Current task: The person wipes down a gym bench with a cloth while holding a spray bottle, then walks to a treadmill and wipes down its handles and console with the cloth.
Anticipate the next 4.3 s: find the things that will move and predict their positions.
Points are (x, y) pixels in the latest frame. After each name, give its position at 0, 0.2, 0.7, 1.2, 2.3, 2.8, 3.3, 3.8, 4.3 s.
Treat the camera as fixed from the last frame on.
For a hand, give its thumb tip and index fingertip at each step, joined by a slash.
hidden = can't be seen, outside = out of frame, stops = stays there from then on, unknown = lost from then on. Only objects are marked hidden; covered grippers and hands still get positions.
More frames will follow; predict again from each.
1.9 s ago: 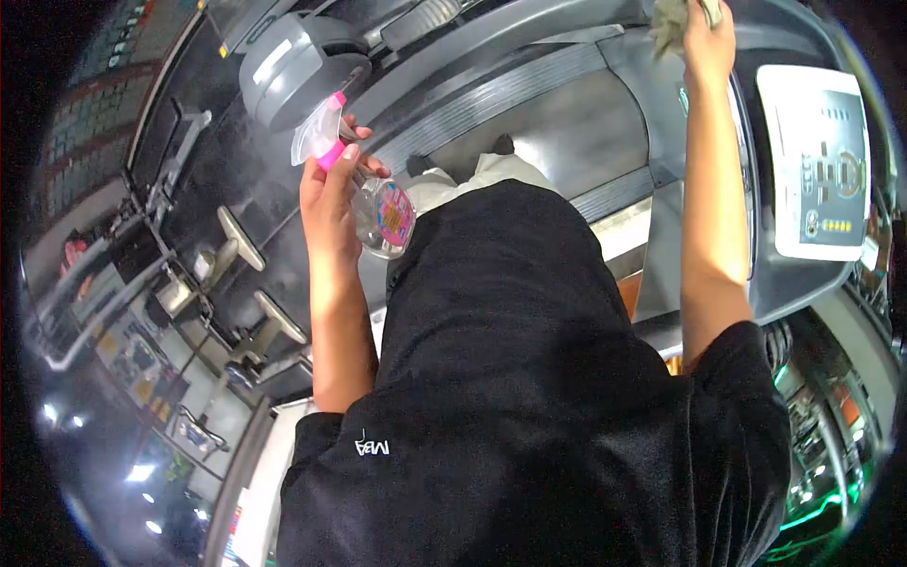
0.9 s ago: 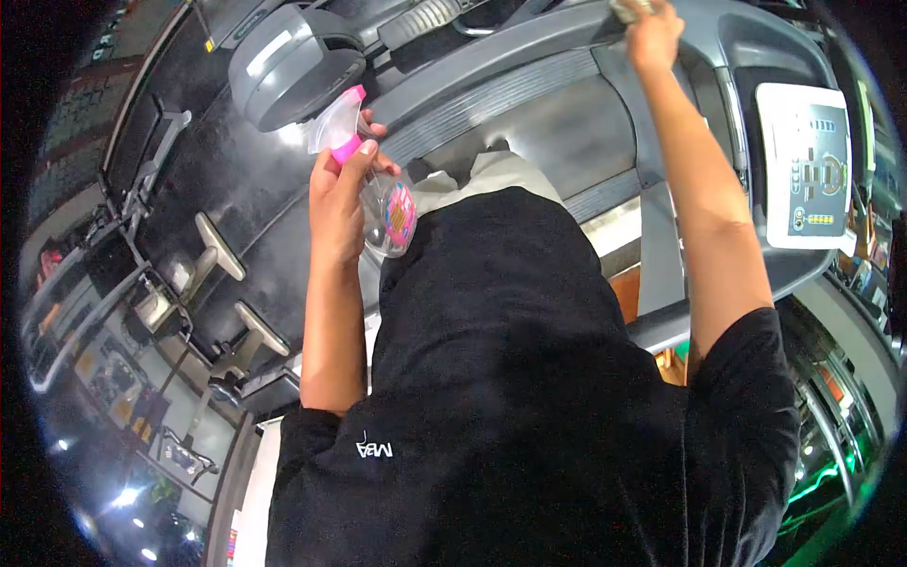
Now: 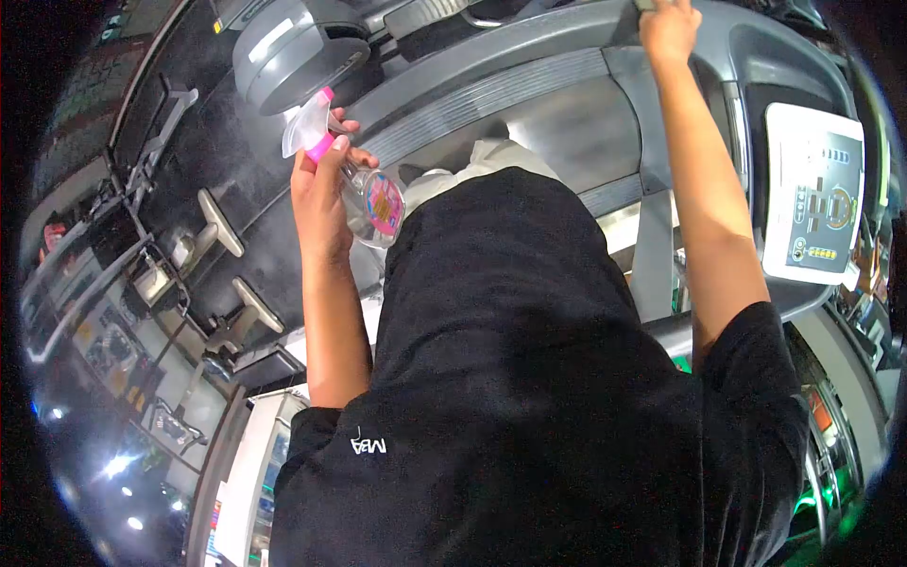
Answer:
clear spray bottle with pink collar: (349, 173) (340, 181) (249, 183) (233, 172) (268, 223) (268, 225) (259, 241) (262, 251) (254, 251)
beige cleaning cloth: (652, 4) (588, 9) (597, 7) (471, 47) (442, 66) (316, 141) (397, 70) (445, 34) (346, 95)
left hand: (339, 136)/(342, 114) (328, 146)/(329, 124) (221, 152)/(226, 121) (191, 139)/(205, 102) (257, 202)/(259, 178) (263, 210)/(262, 184) (251, 228)/(251, 204) (257, 239)/(255, 213) (251, 238)/(247, 211)
right hand: outside (586, 1)/outside (591, 3)/outside (469, 57)/(459, 48) (451, 65)/(425, 51) (319, 145)/(314, 136) (372, 81)/(372, 74) (455, 42)/(439, 38) (341, 113)/(337, 104)

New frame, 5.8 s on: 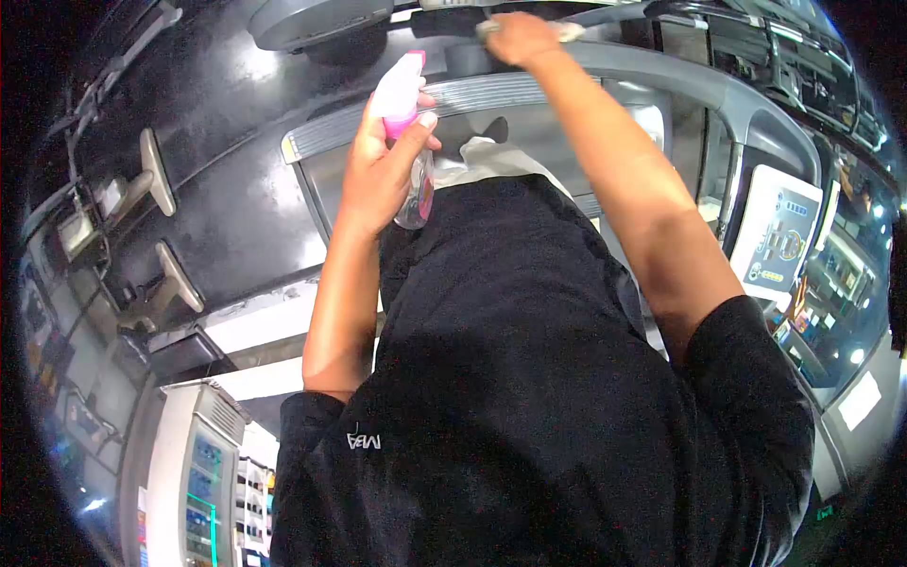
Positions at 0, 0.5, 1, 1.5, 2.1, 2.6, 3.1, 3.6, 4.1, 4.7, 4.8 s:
clear spray bottle with pink collar: (407, 142) (470, 125) (510, 114) (457, 122) (513, 112) (618, 120) (630, 101) (613, 101) (601, 93) (644, 97) (660, 101)
beige cleaning cloth: (519, 30) (645, 39) (534, 29) (664, 51) (641, 45) (621, 41) (599, 39) (575, 37) (734, 84) (645, 54) (683, 61)
left hand: (427, 120)/(419, 80) (495, 106)/(481, 68) (535, 97)/(522, 61) (484, 101)/(476, 62) (537, 93)/(533, 60) (634, 95)/(615, 76) (648, 79)/(625, 54) (635, 79)/(617, 55) (620, 74)/(610, 51) (662, 84)/(651, 59) (681, 90)/(667, 65)
right hand: (492, 36)/(492, 25) (636, 40)/(638, 34) (519, 37)/(513, 21) (632, 35)/(641, 35) (632, 46)/(631, 33) (628, 44)/(628, 41) (700, 60)/(699, 56) (572, 44)/(560, 30) (719, 64)/(721, 58) (638, 74)/(636, 48) (678, 80)/(675, 55)

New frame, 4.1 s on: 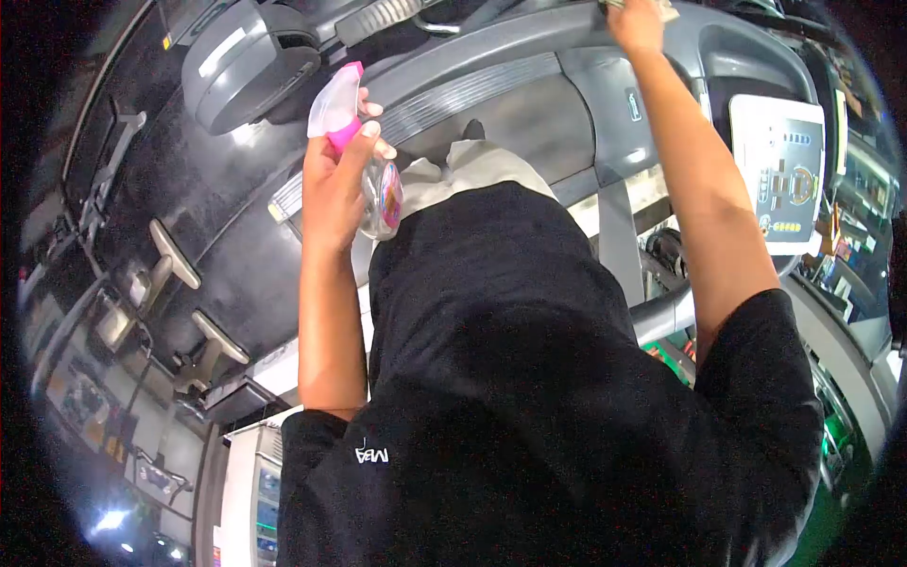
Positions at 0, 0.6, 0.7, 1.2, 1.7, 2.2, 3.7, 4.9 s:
clear spray bottle with pink collar: (363, 156) (412, 128) (440, 117) (558, 85) (629, 73) (633, 81) (331, 207) (290, 264)
beige cleaning cloth: (641, 7) (486, 31) (551, 10) (731, 11) (673, 7) (722, 18) (576, 25) (423, 56)
left hand: (368, 124)/(365, 93) (425, 98)/(420, 64) (461, 84)/(450, 54) (576, 60)/(552, 36) (643, 58)/(621, 30) (647, 61)/(627, 35) (335, 182)/(333, 145) (284, 245)/(268, 216)
right hand: outside (492, 58)/(466, 33) (558, 36)/(534, 10) (722, 16)/outside (674, 32)/(667, 5) (702, 3)/outside (573, 45)/(562, 21) (429, 74)/(413, 65)

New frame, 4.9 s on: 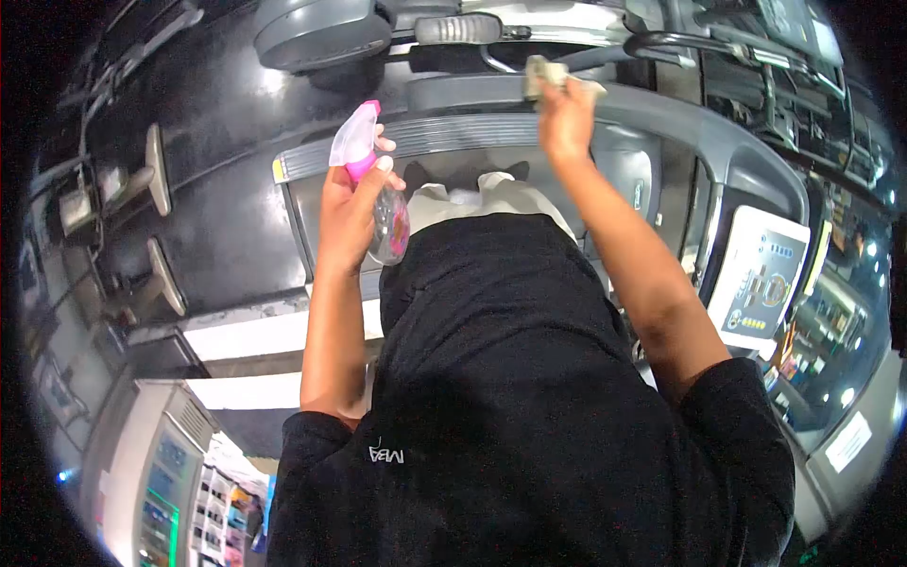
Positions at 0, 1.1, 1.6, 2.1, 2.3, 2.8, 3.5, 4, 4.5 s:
clear spray bottle with pink collar: (376, 186) (353, 233) (375, 225) (388, 191) (375, 206) (373, 208) (398, 215) (421, 187) (423, 189)
beige cleaning cloth: (553, 78) (444, 72) (393, 92) (574, 99) (516, 120) (406, 126) (408, 125) (575, 113) (434, 108)
left hand: (387, 161)/(377, 127) (357, 213)/(342, 180) (384, 203)/(367, 167) (400, 167)/(396, 134) (385, 185)/(378, 151) (383, 181)/(372, 149) (413, 191)/(401, 156) (437, 162)/(433, 133) (442, 171)/(438, 134)
right hand: (550, 95)/(541, 81) (443, 94)/(427, 86) (408, 128)/(402, 125) (566, 123)/(571, 106) (530, 104)/(528, 104) (425, 120)/(414, 113) (424, 115)/(418, 104) (598, 110)/(583, 109) (451, 105)/(439, 96)

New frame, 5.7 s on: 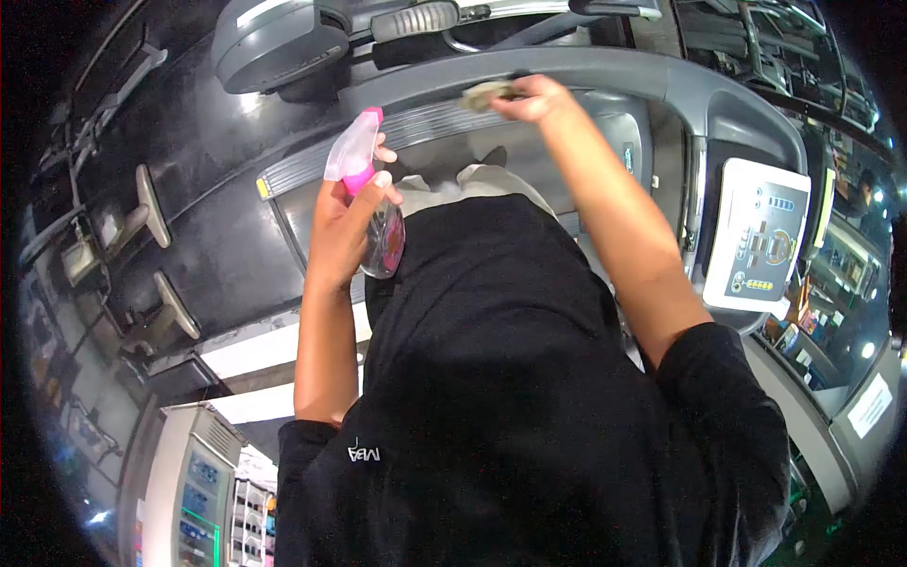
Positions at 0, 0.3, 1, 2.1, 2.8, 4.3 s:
clear spray bottle with pink collar: (368, 196) (382, 190) (480, 131) (615, 128) (717, 145) (685, 102)
beige cleaning cloth: (489, 95) (584, 94) (628, 95) (613, 75) (708, 118) (717, 121)
left hand: (387, 178)/(377, 136) (397, 169)/(395, 134) (500, 103)/(488, 72) (635, 109)/(619, 80) (731, 137)/(714, 115) (702, 98)/(689, 85)
right hand: (508, 84)/(497, 85) (596, 87)/(588, 80) (647, 87)/(634, 83) (610, 80)/(616, 74) (711, 123)/(711, 120) (705, 128)/(720, 122)

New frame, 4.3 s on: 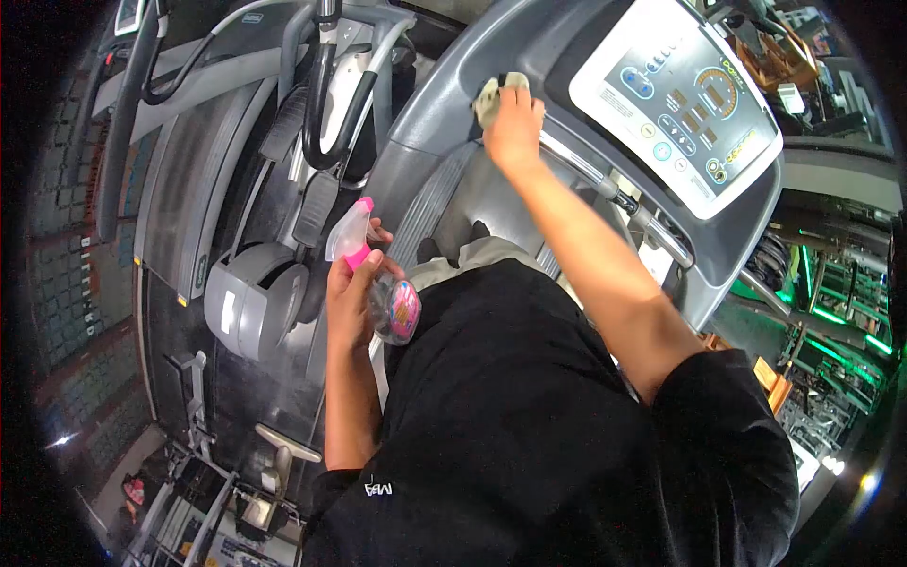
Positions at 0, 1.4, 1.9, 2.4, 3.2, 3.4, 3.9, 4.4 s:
clear spray bottle with pink collar: (376, 275) (360, 299) (395, 249) (460, 201) (399, 261) (413, 270) (473, 262) (532, 261)
beige cleaning cloth: (497, 98) outside (445, 55) (512, 94) (596, 158) (539, 130) (642, 204) (652, 210)
left hand: (377, 252)/(377, 221) (359, 277)/(355, 248) (403, 227)/(400, 196) (469, 179)/(461, 153) (408, 239)/(411, 208) (425, 250)/(427, 216) (488, 243)/(490, 216) (551, 242)/(548, 216)
right hand: (497, 120)/(501, 95) outside (463, 78)/(438, 65) outside (591, 181)/(592, 155) (526, 154)/(518, 127) (643, 233)/(637, 210) (654, 227)/(655, 204)

